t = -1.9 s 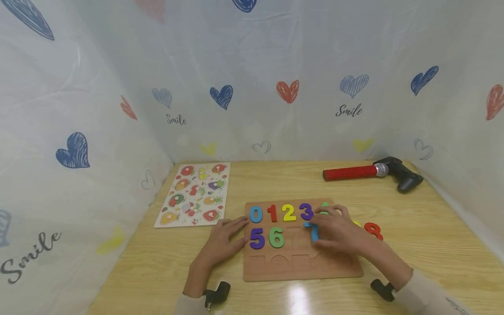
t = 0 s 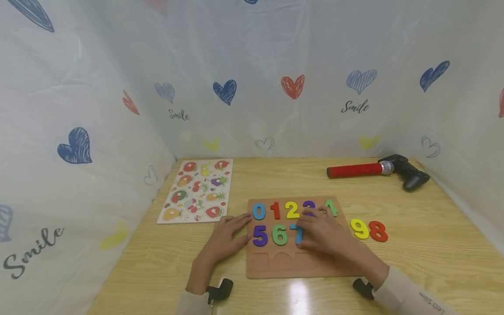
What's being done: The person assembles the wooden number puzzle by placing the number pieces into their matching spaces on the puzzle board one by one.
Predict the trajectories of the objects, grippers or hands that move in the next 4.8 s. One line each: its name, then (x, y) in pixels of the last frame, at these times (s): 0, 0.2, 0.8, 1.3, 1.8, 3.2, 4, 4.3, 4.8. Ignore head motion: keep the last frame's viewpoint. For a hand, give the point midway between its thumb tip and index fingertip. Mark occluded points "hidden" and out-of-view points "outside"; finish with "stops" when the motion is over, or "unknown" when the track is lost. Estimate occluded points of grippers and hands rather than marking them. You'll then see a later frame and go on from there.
red number 8 piece: (378, 231) (378, 231) (378, 231) hidden hidden (379, 232) (373, 230) (366, 230) (358, 230)
right hand: (294, 238) (297, 236) (320, 235) (338, 234) (353, 234) (377, 237) (370, 235) (364, 235) (355, 234)

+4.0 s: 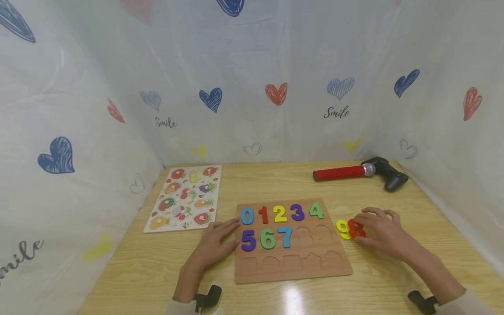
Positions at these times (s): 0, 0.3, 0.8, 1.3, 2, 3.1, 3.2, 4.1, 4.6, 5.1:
red number 8 piece: (356, 229) (349, 230) (342, 229) (334, 230) (327, 232) (314, 234) (313, 234) (305, 235) stops
right hand: (354, 234) (347, 235) (339, 234) (332, 236) (324, 238) (310, 239) (309, 240) (301, 241) (317, 236) (336, 235)

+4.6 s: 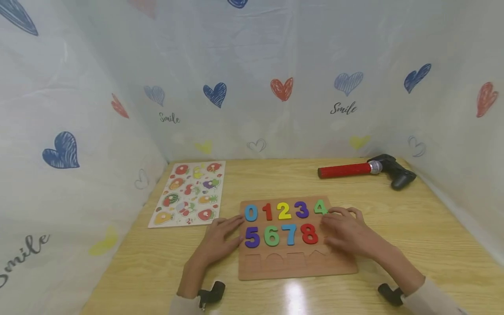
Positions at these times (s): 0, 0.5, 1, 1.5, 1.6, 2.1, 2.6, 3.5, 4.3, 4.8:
yellow number 9 piece: (351, 230) (351, 230) (351, 227) (351, 228) (351, 228) (349, 227) (345, 229) (334, 229) (330, 229) (329, 229)
right hand: (322, 235) (341, 233) (348, 232) (348, 233) (349, 233) (346, 233) (342, 234) (332, 236) (329, 237) (328, 237)

